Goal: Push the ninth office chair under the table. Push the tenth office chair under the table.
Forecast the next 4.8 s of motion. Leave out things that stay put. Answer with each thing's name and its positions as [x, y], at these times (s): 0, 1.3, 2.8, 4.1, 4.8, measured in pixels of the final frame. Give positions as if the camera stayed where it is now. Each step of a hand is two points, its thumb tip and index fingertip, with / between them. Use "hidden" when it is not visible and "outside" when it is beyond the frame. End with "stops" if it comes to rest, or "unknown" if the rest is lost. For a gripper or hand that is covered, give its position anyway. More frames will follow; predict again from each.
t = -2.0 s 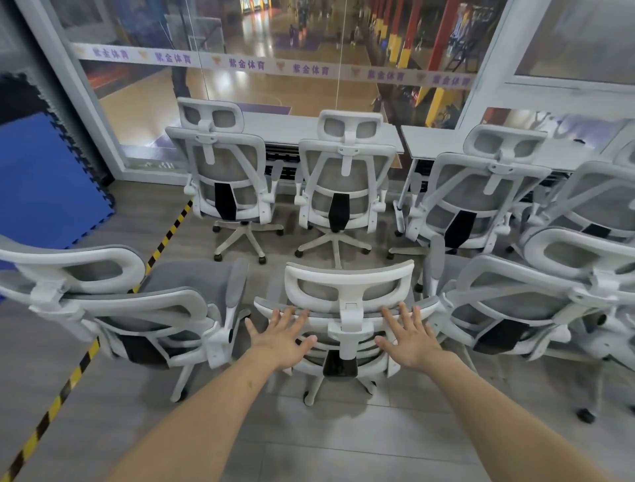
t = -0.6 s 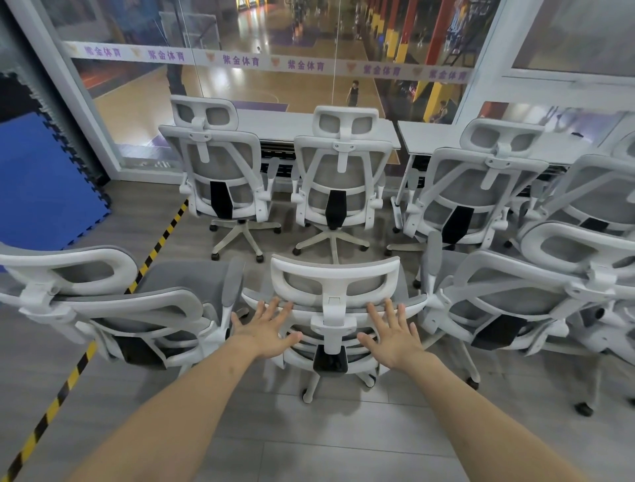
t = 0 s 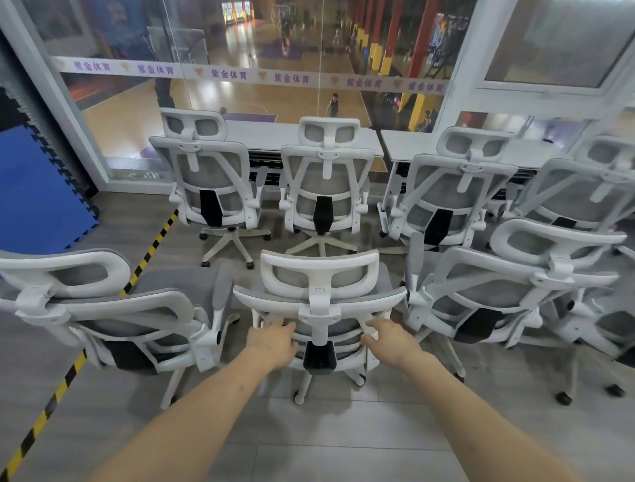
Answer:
white office chair with gray mesh: [449, 199] [449, 199] [450, 192] [456, 186] [457, 186]
left hand: [292, 340]/[292, 325] [511, 187]/[497, 183] [452, 162]/[447, 154] [468, 162]/[457, 152] [467, 165]/[457, 152]
right hand: [365, 334]/[368, 325] [575, 195]/[569, 191] [491, 170]/[493, 159] [495, 165]/[496, 155] [496, 165]/[496, 155]

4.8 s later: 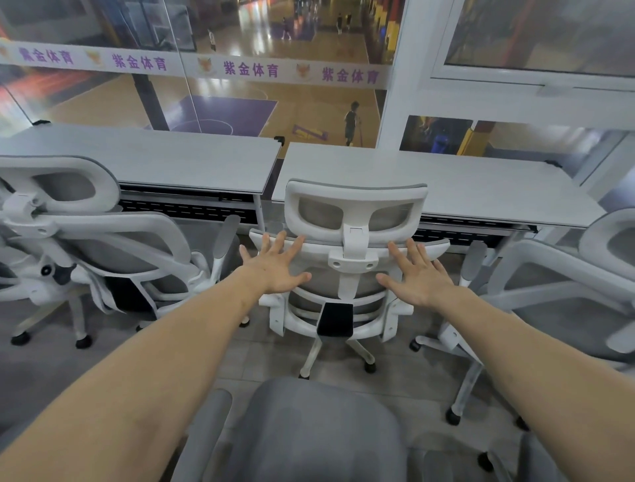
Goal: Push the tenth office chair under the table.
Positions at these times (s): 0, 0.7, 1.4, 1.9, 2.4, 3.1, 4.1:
left hand: [311, 273]/[302, 234] [307, 279]/[301, 235] [248, 391]/[253, 349] unknown
right hand: [379, 274]/[390, 243] [381, 277]/[393, 241] [406, 408]/[410, 376] unknown

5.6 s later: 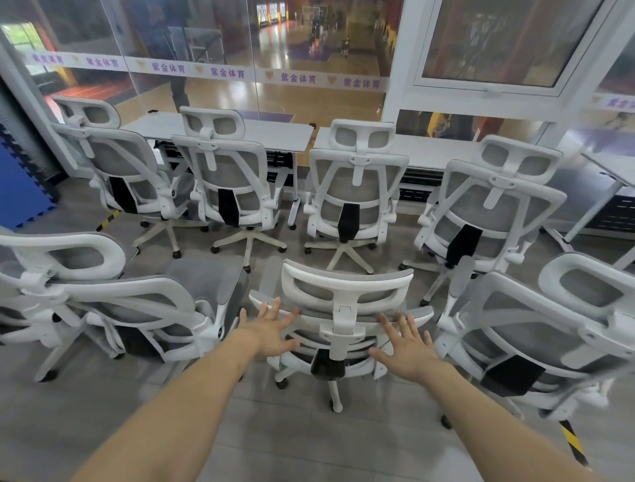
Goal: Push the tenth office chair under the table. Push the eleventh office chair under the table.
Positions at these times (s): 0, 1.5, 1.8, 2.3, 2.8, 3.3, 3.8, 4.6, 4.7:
white office chair with gray mesh: [337, 328] [343, 337] [343, 337] [316, 322] [316, 322] [316, 322] hidden hidden hidden
left hand: [297, 341]/[297, 307] [307, 352]/[305, 318] [309, 351]/[308, 323] [434, 348]/[436, 328] [587, 283]/[581, 262] [573, 216]/[565, 204] [535, 187]/[527, 181] [485, 175]/[490, 164] [485, 178]/[488, 166]
right hand: [371, 346]/[382, 313] [382, 360]/[393, 324] [386, 362]/[394, 324] [494, 359]/[496, 346] outside outside [582, 197]/[576, 196] [537, 200]/[540, 179] [536, 200]/[541, 180]

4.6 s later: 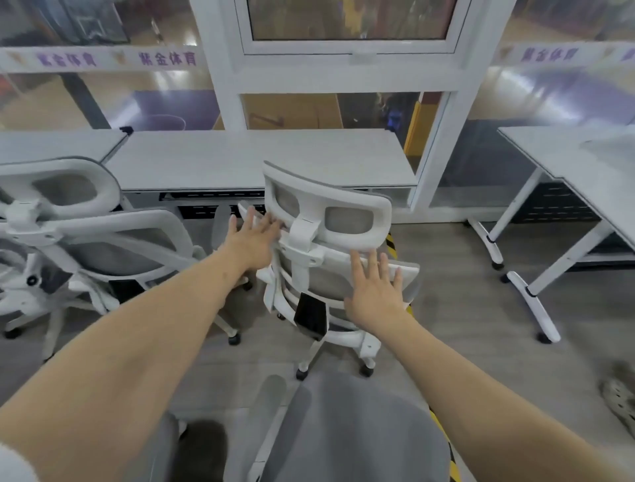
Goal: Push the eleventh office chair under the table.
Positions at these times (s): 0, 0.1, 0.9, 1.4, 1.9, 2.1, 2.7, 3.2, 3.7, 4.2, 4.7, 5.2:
white office chair with gray mesh: [317, 273] [319, 273] [336, 284] [334, 261] [326, 247] [324, 246] [321, 244] [320, 244] [320, 244] [320, 253] stops
white office chair with gray mesh: [352, 437] [352, 437] [352, 437] [352, 437] [352, 437] [352, 437] [352, 437] [352, 437] [352, 437] [352, 437] [352, 437] outside
left hand: [263, 247]/[279, 217] [267, 251]/[280, 220] [315, 282]/[305, 248] [312, 256]/[301, 225] [302, 237]/[294, 209] [298, 236]/[291, 207] [295, 235]/[288, 205] [294, 234]/[287, 204] [296, 241]/[286, 206] [264, 283]/[262, 259] outside/[192, 465] outside
right hand: [352, 293]/[357, 248] [351, 294]/[359, 249] [391, 283]/[396, 247] [380, 249]/[385, 220] [367, 230]/[373, 204] [364, 229]/[370, 202] [359, 229]/[366, 202] [358, 228]/[365, 202] [358, 239]/[365, 203] [347, 284]/[351, 272] outside unknown

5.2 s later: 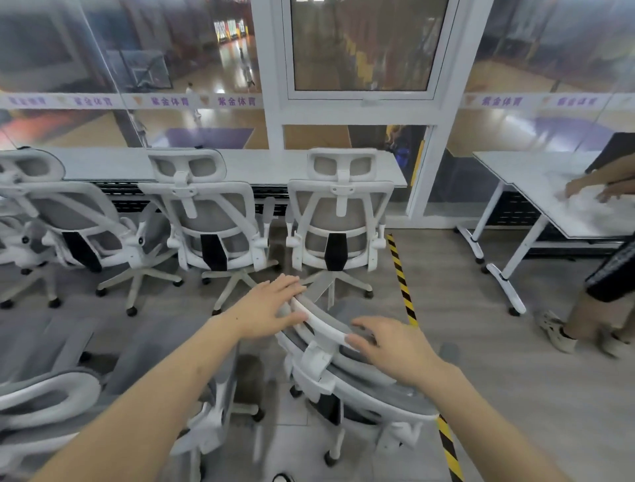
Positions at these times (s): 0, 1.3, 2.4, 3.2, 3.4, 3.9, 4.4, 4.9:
white office chair with gray mesh: [342, 373] [373, 395] [375, 437] [369, 461] [364, 446] [359, 436] stops
left hand: [306, 310]/[304, 287] [336, 381]/[317, 341] [337, 478]/[326, 426] outside/[313, 456] outside/[310, 439] outside/[307, 424] outside/[311, 429] outside/[309, 427]
right hand: [349, 332]/[350, 324] [431, 424]/[447, 375] [437, 478]/[437, 425] outside/[432, 447] outside/[425, 429] [416, 473]/[420, 420] stops

